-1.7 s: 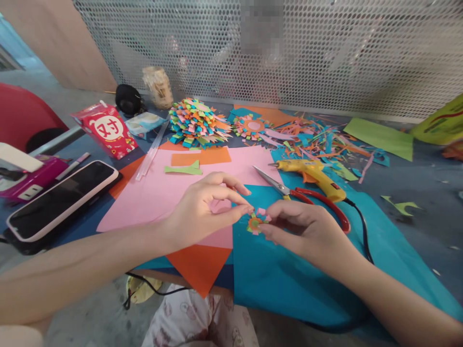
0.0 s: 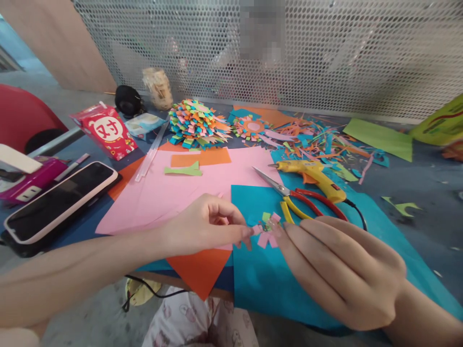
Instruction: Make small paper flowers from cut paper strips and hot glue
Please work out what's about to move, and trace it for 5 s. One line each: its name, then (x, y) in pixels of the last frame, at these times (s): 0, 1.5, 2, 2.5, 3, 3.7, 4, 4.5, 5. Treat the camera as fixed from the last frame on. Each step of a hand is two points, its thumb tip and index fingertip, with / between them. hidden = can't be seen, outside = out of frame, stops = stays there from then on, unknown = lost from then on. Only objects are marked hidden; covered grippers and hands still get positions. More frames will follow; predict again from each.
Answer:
small paper flower: (267, 229) (268, 192) (264, 193) (256, 206) (254, 209) (253, 210) (254, 209) stops
short pink paper strip: (251, 231) (233, 180) (231, 181) (246, 197) (246, 203) (247, 204) (245, 198) stops
left hand: (255, 235)/(248, 245) (232, 182)/(231, 178) (223, 185)/(230, 178) (242, 198)/(247, 187) (246, 204)/(247, 194) stops
right hand: (290, 261)/(269, 246) (272, 201)/(271, 206) (272, 197)/(271, 203) (263, 207)/(263, 214) (263, 211)/(263, 219) (263, 212)/(262, 220) (264, 211)/(264, 218) (264, 210)/(265, 219) (268, 208)/(266, 218)

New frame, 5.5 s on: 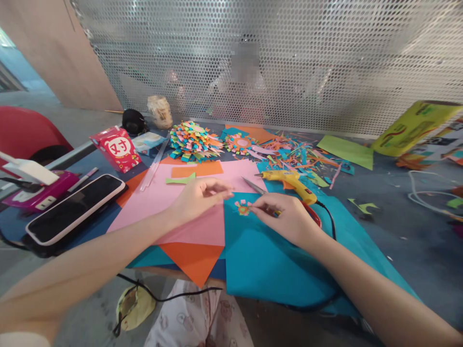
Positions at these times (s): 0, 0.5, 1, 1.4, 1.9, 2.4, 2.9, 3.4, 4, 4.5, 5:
small paper flower: (243, 207) (255, 208) stops
short pink paper strip: (231, 195) hidden hidden hidden hidden (220, 197) stops
yellow hot glue gun: (289, 180) (289, 180) (289, 180) (289, 179) (292, 175) (287, 161) (271, 174) (269, 175) (270, 174) (293, 170) (291, 178)
left hand: (231, 193)/(231, 189) (211, 208)/(220, 199) (213, 193)/(219, 190) (219, 198)/(224, 179) (221, 198)/(221, 185) (219, 198)/(219, 184) (219, 194)/(219, 182) stops
right hand: (252, 207)/(251, 215) (251, 226)/(254, 222) (287, 182)/(285, 184) (283, 189)/(303, 189) (286, 181)/(300, 177) (283, 181)/(300, 165) (270, 192)/(284, 178) (268, 193)/(277, 184) (269, 192)/(279, 183) (285, 181)/(300, 173) (266, 214)/(254, 202)

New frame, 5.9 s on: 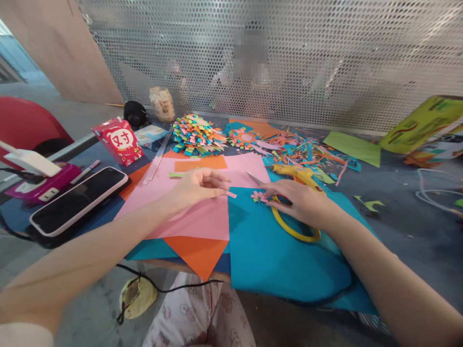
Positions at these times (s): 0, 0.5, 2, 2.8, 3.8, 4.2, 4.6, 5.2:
small paper flower: (260, 197) (256, 193) (250, 193) (254, 205) (252, 209) (252, 210) (251, 211) (247, 212)
short pink paper strip: (231, 195) (237, 204) (247, 201) (243, 199) (240, 204) stops
left hand: (229, 193)/(227, 183) (236, 203)/(241, 178) (240, 202)/(243, 187) (236, 197)/(237, 182) (236, 203)/(237, 190) (236, 205)/(238, 192) (237, 206)/(239, 192) (241, 202)/(244, 188)
right hand: (267, 202)/(256, 191) (265, 191)/(265, 174) (257, 200)/(256, 185) (260, 209)/(264, 204) (259, 211)/(257, 207) stops

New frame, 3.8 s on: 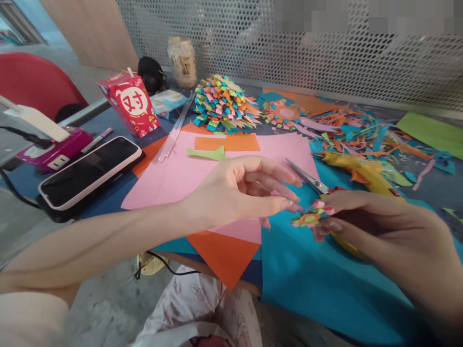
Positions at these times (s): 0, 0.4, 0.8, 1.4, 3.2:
small paper flower: (310, 216) (309, 217) (307, 218) (306, 220) (303, 246)
short pink paper strip: (297, 207) (296, 210) (296, 211) (296, 212) (267, 249)
left hand: (290, 206)/(293, 186) (289, 208)/(295, 189) (291, 209)/(296, 189) (300, 205)/(305, 184) (297, 250)/(303, 216)
right hand: (318, 219)/(321, 215) (317, 220)/(320, 216) (317, 221)/(319, 218) (316, 220)/(319, 220) (362, 301)/(328, 264)

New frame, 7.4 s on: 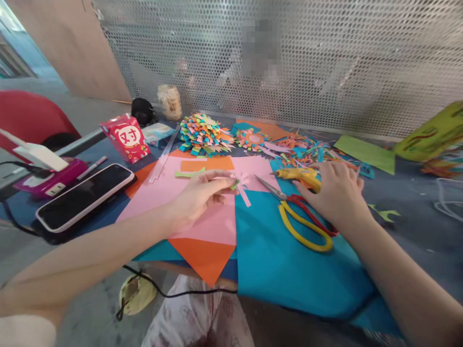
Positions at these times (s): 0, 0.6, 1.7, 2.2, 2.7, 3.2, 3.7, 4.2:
small paper flower: (239, 183) (253, 193) (265, 207) (262, 206) (258, 204) (257, 203) (256, 202) (262, 209)
short pink paper strip: (245, 197) (260, 211) (268, 211) (263, 213) hidden hidden hidden hidden
left hand: (236, 178)/(233, 177) (248, 191)/(241, 189) (256, 208)/(251, 205) (256, 205)/(250, 202) (256, 201)/(247, 199) (254, 202)/(245, 197) (253, 201)/(244, 197) (252, 200)/(252, 204)
right hand: (294, 183)/(306, 174) (265, 214)/(265, 222) (260, 217)/(267, 226) (271, 221)/(270, 226) (292, 242)/(271, 240) (278, 228)/(262, 224) unknown

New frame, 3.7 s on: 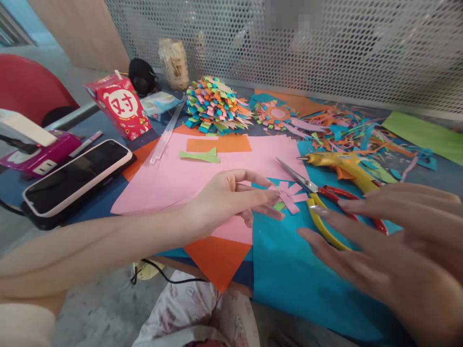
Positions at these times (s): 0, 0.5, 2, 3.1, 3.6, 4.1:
small paper flower: (287, 197) (297, 207) (299, 234) stops
left hand: (284, 195)/(270, 188) (281, 193)/(279, 199) (282, 233)/(293, 243) (284, 234)/(293, 237) (285, 231)/(296, 235) (281, 227)/(295, 233)

